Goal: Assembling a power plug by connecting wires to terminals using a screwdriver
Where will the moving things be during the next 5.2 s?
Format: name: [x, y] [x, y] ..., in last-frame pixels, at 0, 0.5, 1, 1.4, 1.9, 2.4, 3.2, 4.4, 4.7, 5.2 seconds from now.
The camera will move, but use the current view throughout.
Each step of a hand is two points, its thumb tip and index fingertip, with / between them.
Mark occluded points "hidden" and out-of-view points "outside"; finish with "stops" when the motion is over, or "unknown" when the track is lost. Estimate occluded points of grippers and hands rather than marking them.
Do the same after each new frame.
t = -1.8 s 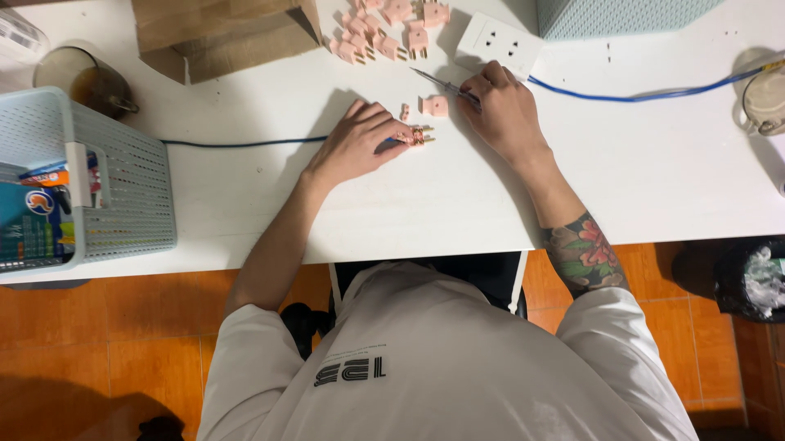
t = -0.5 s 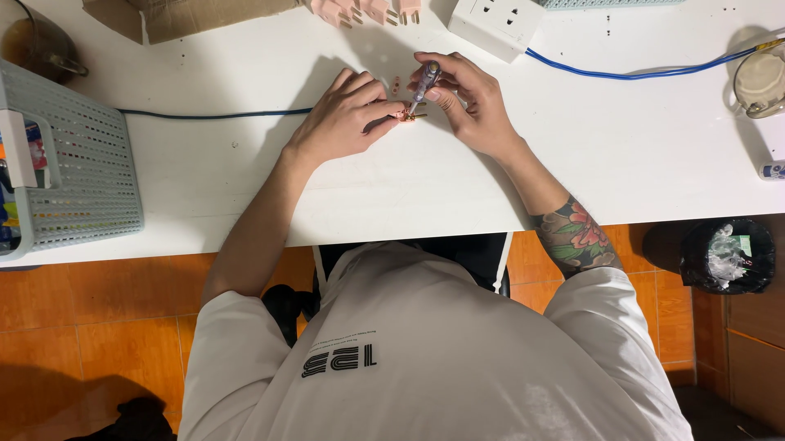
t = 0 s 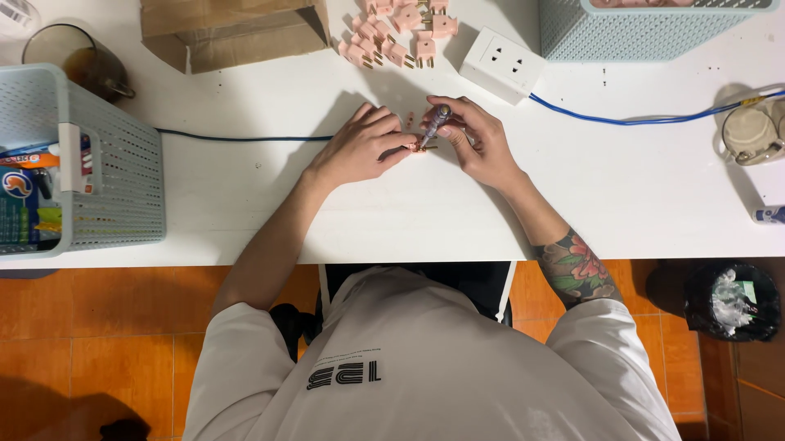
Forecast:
right hand: [438, 126]/[430, 98] [436, 128]/[433, 96] [434, 132]/[437, 99] [434, 130]/[436, 98] [440, 126]/[439, 98] [423, 135]/[427, 106] [429, 133]/[425, 106] stops

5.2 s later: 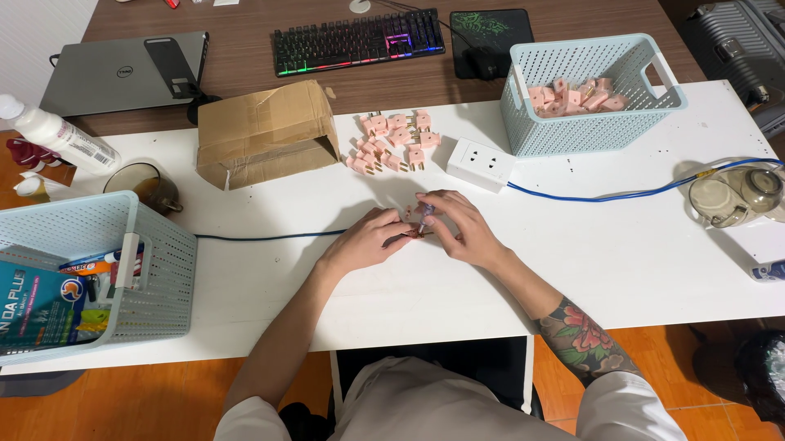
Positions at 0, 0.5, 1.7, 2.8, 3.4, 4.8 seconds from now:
clear-handled screwdriver: [426, 214] [422, 211] [438, 195] [437, 201] [433, 205] [431, 213]
left hand: [409, 241]/[409, 235] [410, 240]/[410, 233] [406, 223]/[405, 209] [417, 243]/[417, 231] [418, 240]/[410, 233] [422, 237]/[409, 232]
right hand: [424, 220]/[418, 198] [421, 217]/[417, 193] [437, 198]/[439, 171] [434, 203]/[434, 179] [432, 209]/[433, 188] [426, 218]/[424, 202]

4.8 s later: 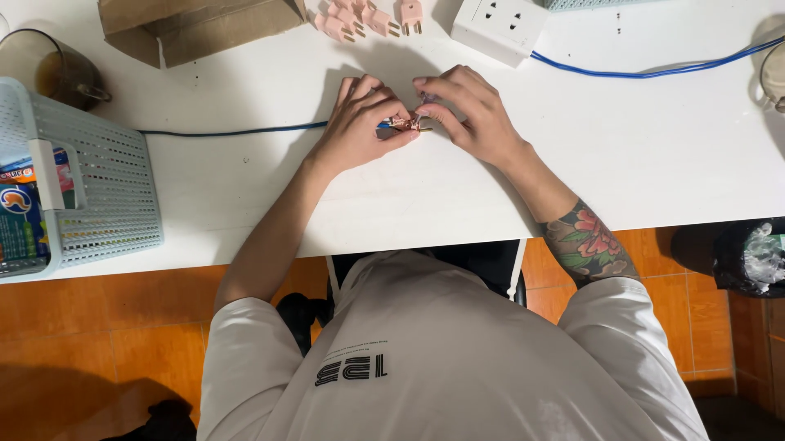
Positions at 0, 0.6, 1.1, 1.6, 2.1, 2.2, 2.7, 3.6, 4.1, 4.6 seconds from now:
clear-handled screwdriver: [428, 102] [429, 98] [426, 100] [420, 111] [418, 114] [415, 110] [409, 117] [418, 109] [435, 87] [448, 80]
right hand: [421, 109]/[419, 86] [418, 104]/[425, 72] [422, 105]/[420, 72] [412, 118]/[408, 97] [416, 115]/[403, 92] [414, 114]/[404, 91] [403, 122]/[397, 101] [420, 109]/[410, 87] [436, 94]/[441, 61] [435, 88]/[433, 50]

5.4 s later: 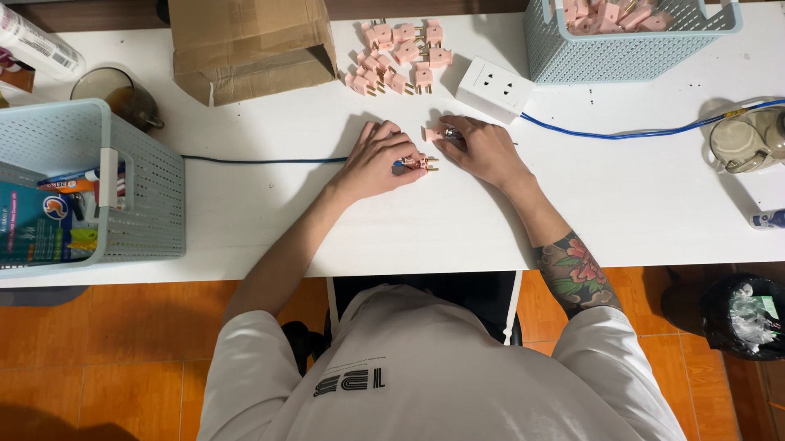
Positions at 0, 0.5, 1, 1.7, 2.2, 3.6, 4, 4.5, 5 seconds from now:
clear-handled screwdriver: [453, 135] [449, 122] [456, 132] [440, 160] [434, 160] [442, 148] [444, 149] [452, 143] [465, 135]
pink plug body with brass pins: [417, 163] [417, 163] [418, 163] [417, 167] [415, 162] [415, 144] [414, 138] [407, 136] [414, 133]
pink plug cover: [432, 134] [433, 134] [433, 132] [416, 165] [414, 160] [415, 142] [414, 136] [422, 129] [443, 135]
left hand: [421, 173]/[415, 163] [421, 174]/[417, 162] [421, 177]/[418, 158] [402, 174]/[398, 157] [415, 168]/[404, 158] [423, 157]/[420, 129] [415, 150]/[414, 123] [413, 158]/[414, 122] [401, 134]/[415, 121]
right hand: [441, 143]/[444, 123] [445, 129]/[441, 112] [439, 146]/[445, 129] [425, 176]/[429, 155] [418, 170]/[428, 152] [420, 150]/[427, 144] [420, 147]/[425, 123] [432, 139]/[429, 116] [446, 143]/[451, 116]

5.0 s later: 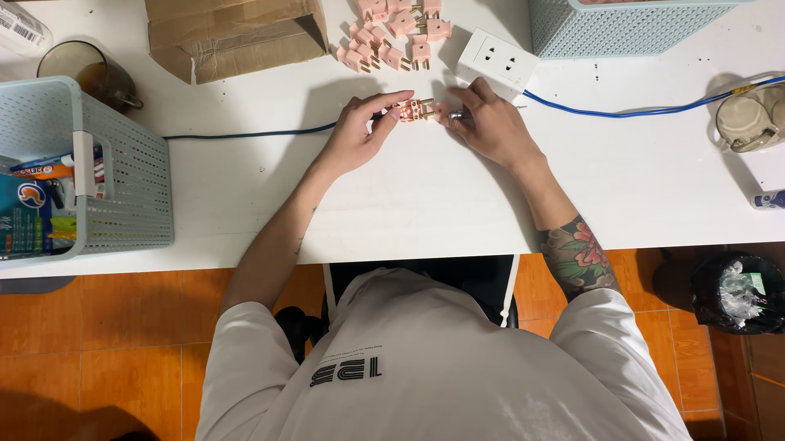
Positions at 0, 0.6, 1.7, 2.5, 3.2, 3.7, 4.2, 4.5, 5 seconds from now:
clear-handled screwdriver: [465, 113] [449, 121] [479, 92] [457, 113] [435, 124] [442, 123] [431, 120] [435, 119] [439, 118]
left hand: [398, 111]/[412, 97] [421, 139]/[424, 102] [413, 126]/[417, 99] [415, 134]/[415, 106] [417, 134]/[422, 115] [414, 123]/[420, 108] [413, 126]/[420, 114] [414, 126]/[421, 113] [413, 127]/[417, 119]
right hand: [445, 121]/[450, 92] [417, 128]/[420, 121] [482, 96]/[490, 75] [459, 118]/[460, 98] [444, 131]/[440, 119] [470, 129]/[443, 136] [446, 125]/[436, 128] [450, 121]/[439, 124] [452, 119]/[444, 123]

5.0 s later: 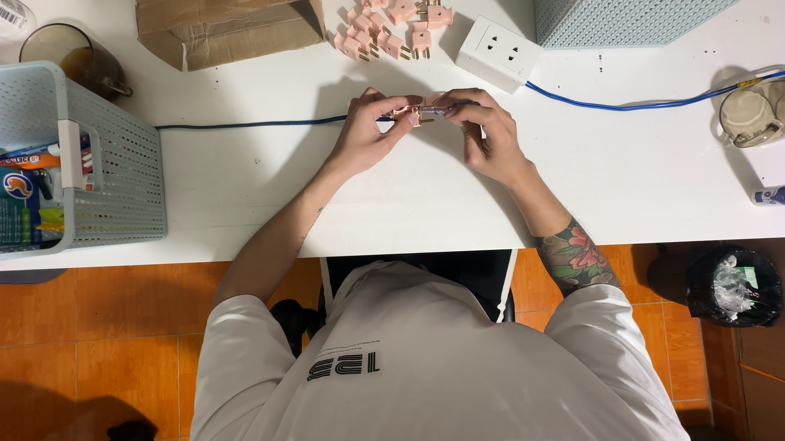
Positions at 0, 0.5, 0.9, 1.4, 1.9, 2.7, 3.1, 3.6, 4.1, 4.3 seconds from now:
clear-handled screwdriver: [443, 110] [436, 109] [432, 112] [430, 113] [437, 115] [458, 100] [477, 92] [451, 122] stops
right hand: [456, 111]/[448, 115] [440, 126]/[429, 114] [435, 126]/[428, 119] [438, 124]/[428, 116] [439, 122]/[433, 101] [460, 111]/[462, 98] [473, 91]/[463, 70] [425, 124]/[426, 105] stops

